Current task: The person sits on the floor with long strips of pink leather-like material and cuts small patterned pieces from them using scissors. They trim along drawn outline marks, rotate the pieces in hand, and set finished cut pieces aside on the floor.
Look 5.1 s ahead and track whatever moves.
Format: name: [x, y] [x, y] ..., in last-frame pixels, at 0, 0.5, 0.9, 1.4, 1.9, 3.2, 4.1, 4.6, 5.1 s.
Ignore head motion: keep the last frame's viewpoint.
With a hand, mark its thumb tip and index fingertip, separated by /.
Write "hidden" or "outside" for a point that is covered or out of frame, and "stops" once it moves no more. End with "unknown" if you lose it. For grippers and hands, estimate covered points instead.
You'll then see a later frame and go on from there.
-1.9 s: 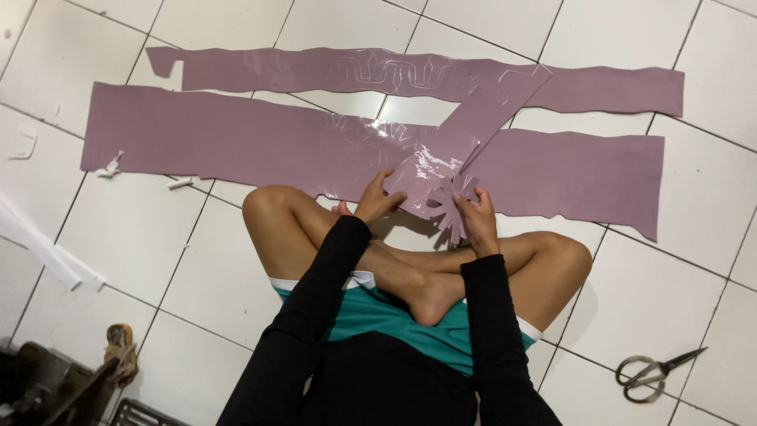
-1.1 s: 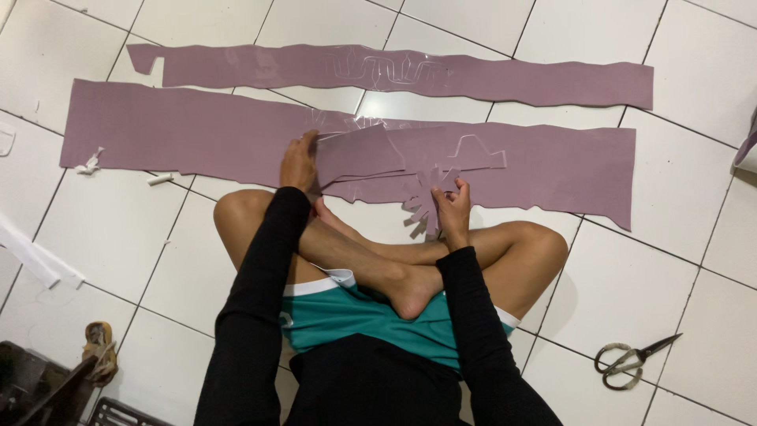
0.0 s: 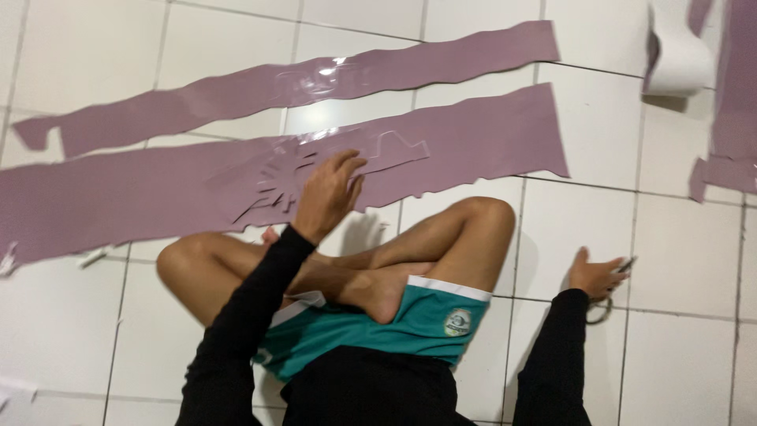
large metal scissors: [608, 284] [578, 264] [558, 220] [422, 169] [431, 168] [373, 282] [254, 312] [135, 259] [139, 177]
short notched pink piece: [355, 154] [355, 154] [355, 154] [355, 154] [362, 155] [383, 187] [325, 158] stops
fringed pink scrap: [284, 180] [284, 180] [284, 180] [284, 180] [298, 175] [268, 179] stops
left hand: [366, 170]/[367, 149] [454, 239]/[476, 219] [361, 230]/[366, 215] [299, 208]/[289, 193] [310, 215]/[293, 183] [297, 215]/[303, 196] [89, 262]/[95, 259] [72, 306]/[39, 311] [96, 291]/[57, 289]
right hand: [585, 247]/[621, 257] [557, 254]/[586, 263] [544, 207]/[554, 214] [406, 158]/[425, 138] [413, 155]/[433, 159] [365, 207]/[367, 235] [255, 250]/[250, 250] [131, 261]/[123, 237] [157, 196]/[161, 174]

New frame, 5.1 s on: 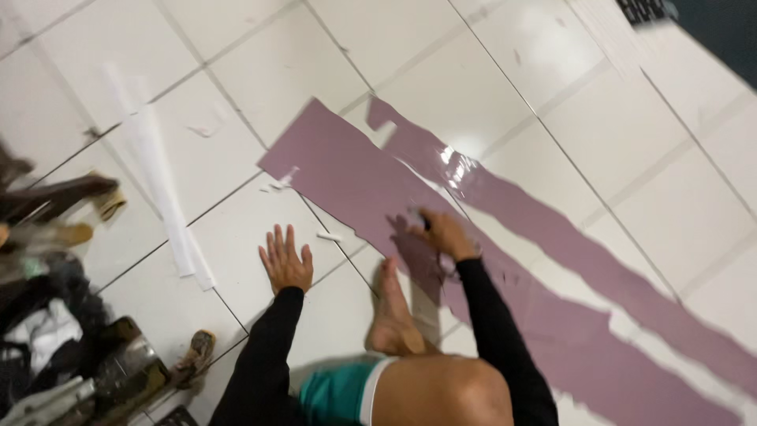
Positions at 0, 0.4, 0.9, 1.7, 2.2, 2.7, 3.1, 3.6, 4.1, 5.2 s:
large metal scissors: [432, 231] [507, 299] [527, 360] [511, 351] outside outside outside outside outside [413, 355]
wide long pink strip: [485, 290] [485, 290] [485, 290] [481, 302] [502, 359] outside outside outside stops
narrow long pink strip: [562, 237] [562, 237] [562, 237] [562, 237] [562, 237] [562, 237] [562, 237] [562, 237] [572, 259] [424, 398]
short notched pink piece: [544, 314] [544, 314] [544, 314] [507, 324] [509, 377] outside outside outside outside outside
left hand: [306, 247]/[289, 226] [310, 240]/[296, 221] [334, 192]/[333, 175] [416, 256]/[437, 237] [448, 313]/[473, 275] [452, 303]/[473, 268] [479, 373]/[489, 345] [450, 324]/[474, 294] [475, 213]/[488, 178] [294, 295]/[292, 277]
right hand: [406, 227]/[417, 207] [498, 279]/[512, 277] [536, 343]/[553, 343] [505, 326]/[523, 322] [523, 407]/[550, 400] outside outside outside outside [440, 322]/[430, 320]

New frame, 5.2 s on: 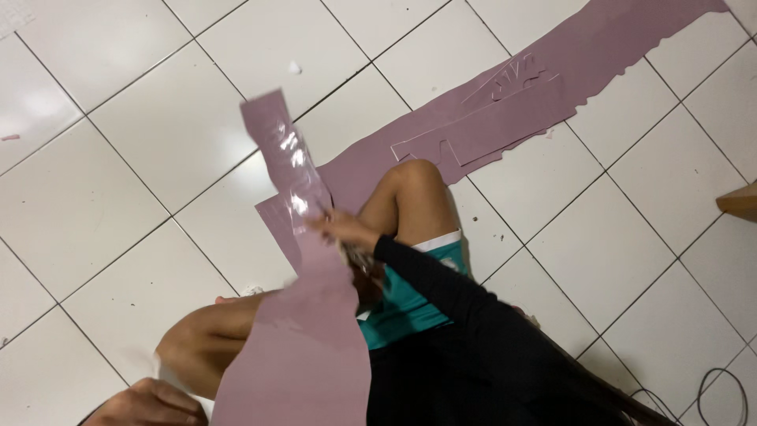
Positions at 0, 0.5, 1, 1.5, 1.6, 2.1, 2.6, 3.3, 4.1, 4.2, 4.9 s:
large metal scissors: [349, 246] [326, 249] [317, 229] [731, 35] [710, 59] [476, 177] [460, 214] [406, 238] [438, 212] [438, 209] [434, 217]
narrow long pink strip: [319, 266] [305, 274] [286, 273] [478, 79] [491, 82] [505, 87] [472, 114] stops
short notched pink piece: [485, 130] [485, 130] [485, 130] [485, 130] [485, 130] [485, 130] [469, 167] [420, 185] [391, 201] [395, 195] [401, 192]
left hand: outside outside outside [331, 154]/[334, 126] [353, 140]/[364, 116] [363, 167]/[350, 138] [353, 215]/[341, 192] [377, 200]/[381, 201] [355, 226]/[351, 209] [335, 223]/[334, 211] [400, 206]/[405, 201]
right hand: [305, 222]/[318, 227] [307, 252]/[312, 231] [293, 212]/[293, 211] outside [711, 20]/[750, 14] [450, 165]/[470, 148] [445, 202]/[453, 194] [408, 266]/[415, 240] [424, 226]/[439, 196] [424, 225]/[439, 194] [425, 235]/[434, 203]

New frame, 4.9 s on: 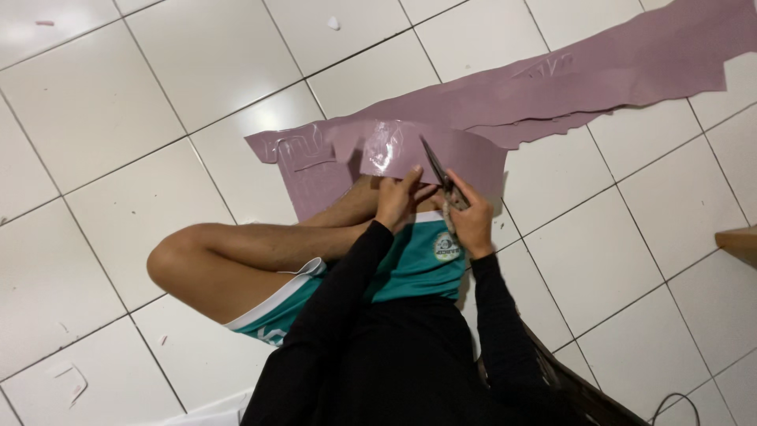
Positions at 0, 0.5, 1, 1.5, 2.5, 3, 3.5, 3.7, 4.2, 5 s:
large metal scissors: [446, 185] [393, 218] [390, 199] [387, 187] [400, 173] [384, 181] [387, 181] [388, 176] [389, 176] [355, 163]
short notched pink piece: [420, 151] [375, 141] [368, 152] [334, 138] [394, 85] [384, 116] [381, 114] [385, 114] [374, 117] [303, 97]
left hand: [414, 167]/[420, 167] [361, 165]/[364, 165] [364, 178]/[369, 180] [344, 176]/[344, 185] [363, 126]/[347, 89] [355, 149]/[346, 109] [346, 135]/[346, 111] [347, 138]/[349, 120] [347, 148]/[348, 130] [297, 131]/[279, 97]
right hand: [434, 200]/[448, 171] [397, 227]/[383, 235] [389, 205]/[380, 225] [393, 196]/[372, 205] [394, 175]/[391, 183] [377, 187]/[377, 194] [375, 189]/[379, 192] [376, 187]/[380, 193] [382, 186]/[366, 186] [347, 173]/[343, 161]

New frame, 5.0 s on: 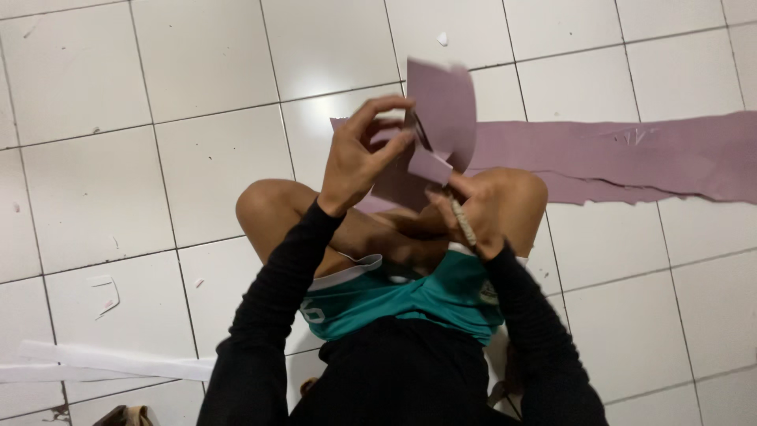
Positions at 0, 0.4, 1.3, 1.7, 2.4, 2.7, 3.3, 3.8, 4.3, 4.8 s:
large metal scissors: [444, 183] [457, 210] [453, 219] [448, 222] [443, 221] [440, 219] [435, 220] [432, 220] [427, 222] [425, 214]
short notched pink piece: [440, 118] [473, 149] [483, 153] [485, 157] [467, 171] [462, 167] [445, 170] [435, 172] [420, 167] [406, 161]
left hand: [408, 142]/[404, 108] [433, 171]/[433, 143] [436, 193]/[433, 163] [434, 186]/[433, 157] [418, 174]/[424, 153] [416, 183]/[423, 164] [409, 194]/[408, 178] [410, 200]/[408, 184] [392, 176]/[391, 169] [387, 179]/[378, 170]
right hand: [434, 191]/[431, 179] [445, 220]/[440, 214] [442, 227]/[440, 239] [438, 227]/[435, 237] [434, 234]/[423, 223] [434, 230]/[419, 221] [429, 228]/[412, 227] [424, 227]/[422, 246] [419, 238]/[407, 239] [421, 223]/[411, 229]

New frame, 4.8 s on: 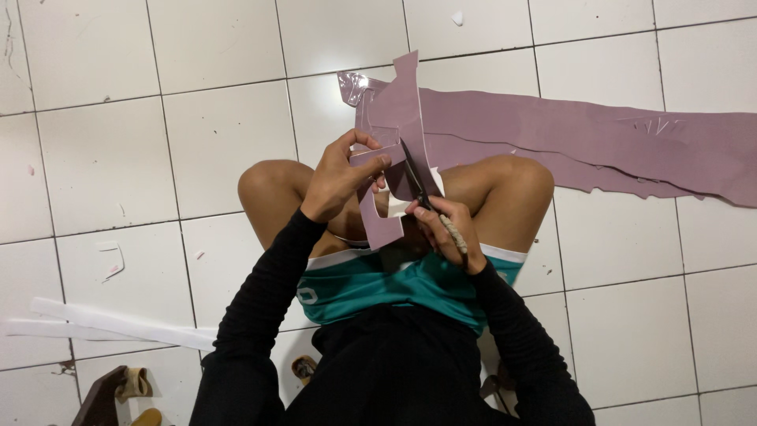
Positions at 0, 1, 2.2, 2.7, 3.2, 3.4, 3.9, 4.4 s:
large metal scissors: [425, 199] [486, 179] [431, 187] [438, 191] [441, 192] [439, 190] [432, 184] [426, 186]
short notched pink piece: [396, 136] [348, 107] stops
small U-shaped pink cutout: hidden [401, 184] [366, 137] [382, 165] [389, 174] [391, 172] [355, 143] [361, 148]
left hand: [385, 159]/[377, 150] [432, 176]/[433, 162] [408, 150]/[396, 111] [415, 161]/[409, 136] [419, 165]/[411, 146] [418, 165]/[409, 146] [397, 149]/[391, 129] [408, 161]/[404, 138]
right hand: [419, 208]/[409, 213] [450, 184]/[460, 171] [421, 199]/[421, 210] [426, 200]/[412, 190] [430, 200]/[412, 198] [428, 199]/[411, 202] [422, 194]/[415, 183] [416, 194]/[408, 182]

